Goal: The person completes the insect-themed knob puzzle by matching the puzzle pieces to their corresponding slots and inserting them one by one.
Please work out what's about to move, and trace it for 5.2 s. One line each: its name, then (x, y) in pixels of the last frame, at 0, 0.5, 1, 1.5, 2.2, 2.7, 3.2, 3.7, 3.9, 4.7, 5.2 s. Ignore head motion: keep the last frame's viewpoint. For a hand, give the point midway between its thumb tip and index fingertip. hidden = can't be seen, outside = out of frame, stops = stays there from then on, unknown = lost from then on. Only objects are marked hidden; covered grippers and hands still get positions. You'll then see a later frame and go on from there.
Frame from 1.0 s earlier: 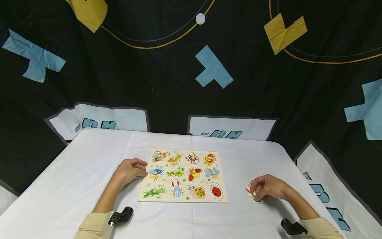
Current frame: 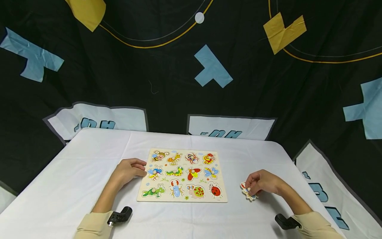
blue and red stag beetle puzzle piece: (248, 192) (239, 188) (232, 185) (225, 185) (213, 184) (204, 184) (194, 185) (187, 187) (184, 187) (177, 189) (176, 189)
right hand: (242, 190) (233, 186) (226, 184) (219, 183) (208, 182) (199, 183) (189, 184) (182, 185) (180, 185) (172, 187) (171, 188)

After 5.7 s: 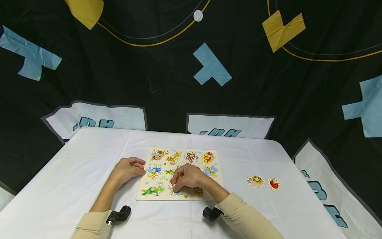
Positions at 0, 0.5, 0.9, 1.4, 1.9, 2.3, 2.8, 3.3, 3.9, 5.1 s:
right hand: (170, 187) (170, 187) (170, 187) (169, 186) (176, 179) (189, 177) (205, 173) (218, 165) (236, 164) (250, 174)

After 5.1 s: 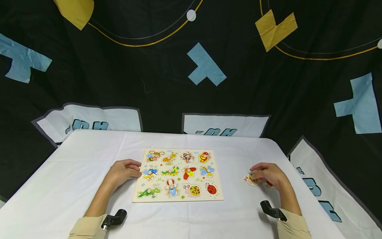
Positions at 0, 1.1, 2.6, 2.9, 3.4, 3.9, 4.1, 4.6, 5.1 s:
yellow and pink snail puzzle piece: (251, 179) (251, 180) (244, 176) (240, 175) (235, 174) (228, 173) (225, 172) (217, 173) (208, 176)
right hand: (247, 172) (247, 179) (240, 175) (236, 174) (230, 174) (224, 172) (220, 171) (212, 172) (204, 175)

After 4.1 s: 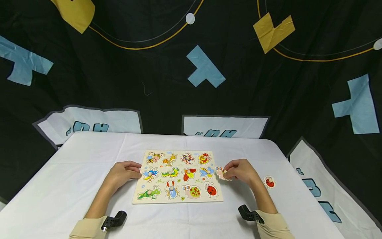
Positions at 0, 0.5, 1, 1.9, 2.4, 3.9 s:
yellow and pink snail puzzle piece: (224, 173) (217, 174) (208, 177) (200, 183) (194, 186) (191, 192)
right hand: (220, 172) (212, 173) (203, 176) (196, 183) (191, 185) (189, 191)

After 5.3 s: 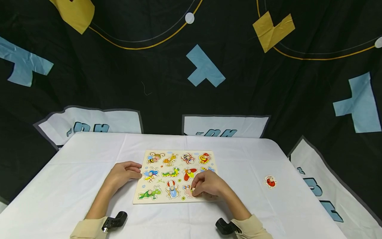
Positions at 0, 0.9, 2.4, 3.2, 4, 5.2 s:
right hand: (189, 191) (214, 170) (250, 163) (259, 170) (263, 177) (264, 179)

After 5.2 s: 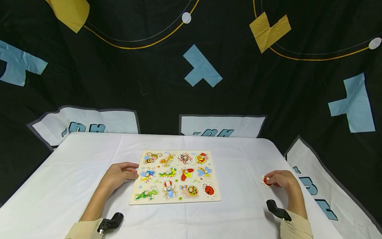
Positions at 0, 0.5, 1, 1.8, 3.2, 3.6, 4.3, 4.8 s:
red ladybug puzzle piece: (266, 181) (260, 178) (249, 175) (238, 172) (216, 182) (211, 186) (209, 190) (209, 190)
right hand: (261, 179) (255, 175) (245, 171) (232, 170) (211, 180) (207, 183) (205, 187) (203, 189)

